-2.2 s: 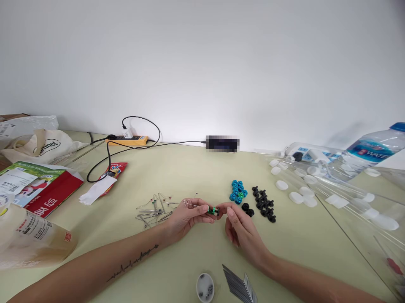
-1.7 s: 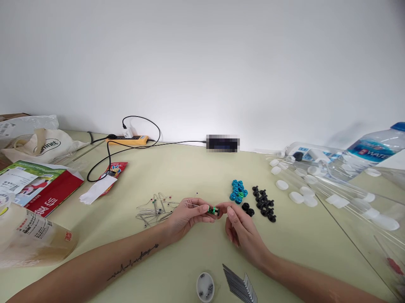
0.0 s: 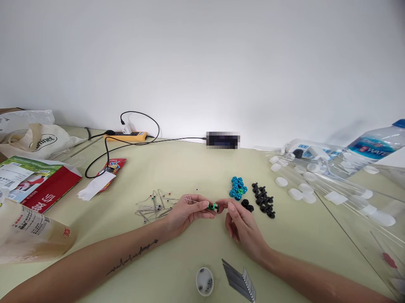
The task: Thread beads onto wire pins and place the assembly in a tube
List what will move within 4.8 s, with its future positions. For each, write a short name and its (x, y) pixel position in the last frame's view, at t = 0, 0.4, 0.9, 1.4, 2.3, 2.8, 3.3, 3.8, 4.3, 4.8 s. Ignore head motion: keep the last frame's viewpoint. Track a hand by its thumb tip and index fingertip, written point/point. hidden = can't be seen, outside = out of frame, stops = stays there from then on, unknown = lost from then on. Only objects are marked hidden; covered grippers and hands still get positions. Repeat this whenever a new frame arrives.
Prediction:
right hand: (229, 204)/(216, 207) (229, 204)/(217, 204) (229, 204)/(218, 207) (229, 204)/(217, 203) (229, 204)/(218, 204) (229, 205)/(218, 204) (221, 211)/(222, 223) (218, 214)/(221, 221) (217, 217)/(221, 220) (222, 210)/(223, 228)

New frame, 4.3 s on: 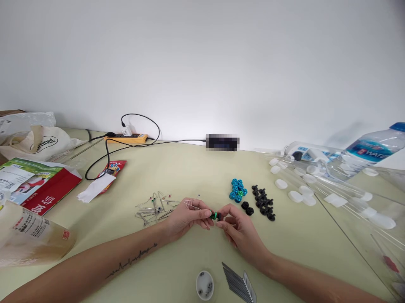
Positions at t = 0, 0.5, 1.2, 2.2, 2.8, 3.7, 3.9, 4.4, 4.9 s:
green and black bead assembly on a wire pin: (216, 216) (215, 217) (213, 208) stops
left hand: (212, 213)/(212, 215) (212, 213)/(213, 216) (208, 205)/(210, 207) stops
right hand: (217, 219)/(221, 223) (222, 212)/(223, 231) (227, 208)/(220, 209) stops

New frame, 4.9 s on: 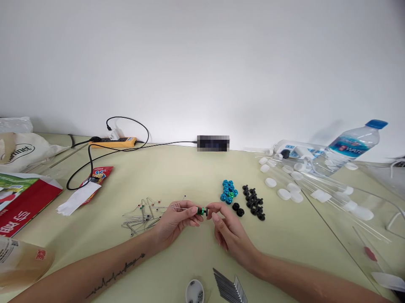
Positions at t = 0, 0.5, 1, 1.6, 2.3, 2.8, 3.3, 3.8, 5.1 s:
green and black bead assembly on a wire pin: (202, 211) (203, 213) (204, 219) (202, 212) (204, 218) (204, 216) (203, 214) (204, 217) (204, 223)
left hand: (197, 209)/(200, 210) (198, 211)/(200, 214) (201, 216)/(202, 219) (196, 210)/(199, 212) (201, 217)/(202, 219) (200, 215)/(201, 216) (199, 212)/(200, 215) (201, 216)/(203, 218) (201, 221)/(203, 221)
right hand: (215, 213)/(207, 211) (214, 214)/(208, 215) (212, 215)/(212, 232) (216, 212)/(209, 215) (207, 221)/(211, 224) (208, 220)/(210, 216) (208, 217)/(208, 221) (211, 214)/(211, 225) (211, 215)/(211, 238)

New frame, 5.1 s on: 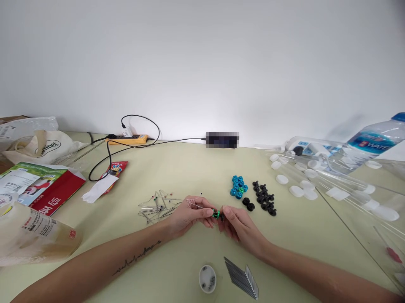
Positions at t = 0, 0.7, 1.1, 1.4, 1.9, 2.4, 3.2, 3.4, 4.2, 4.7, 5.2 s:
green and black bead assembly on a wire pin: (216, 214) (216, 209) (215, 210) (215, 211) (216, 212) (215, 210) (215, 209) (215, 209) (214, 208) stops
right hand: (224, 206)/(223, 228) (217, 213)/(222, 214) (219, 211)/(223, 221) (220, 210)/(224, 223) (222, 208)/(223, 223) (219, 210)/(222, 220) (220, 209)/(223, 221) (220, 209)/(224, 219) (220, 209)/(220, 214) stops

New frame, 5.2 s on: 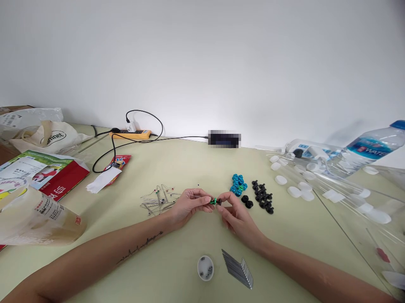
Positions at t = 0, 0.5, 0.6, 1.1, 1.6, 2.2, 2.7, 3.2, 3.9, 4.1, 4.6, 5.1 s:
right hand: (220, 204)/(220, 208) (221, 204)/(220, 205) (224, 201)/(221, 209) (222, 202)/(222, 212) (219, 206)/(221, 208) (219, 206)/(220, 208) (219, 207)/(221, 211) (220, 207)/(222, 215) (221, 205)/(221, 217) (221, 205)/(221, 218) (218, 207)/(219, 208) (219, 205)/(219, 212)

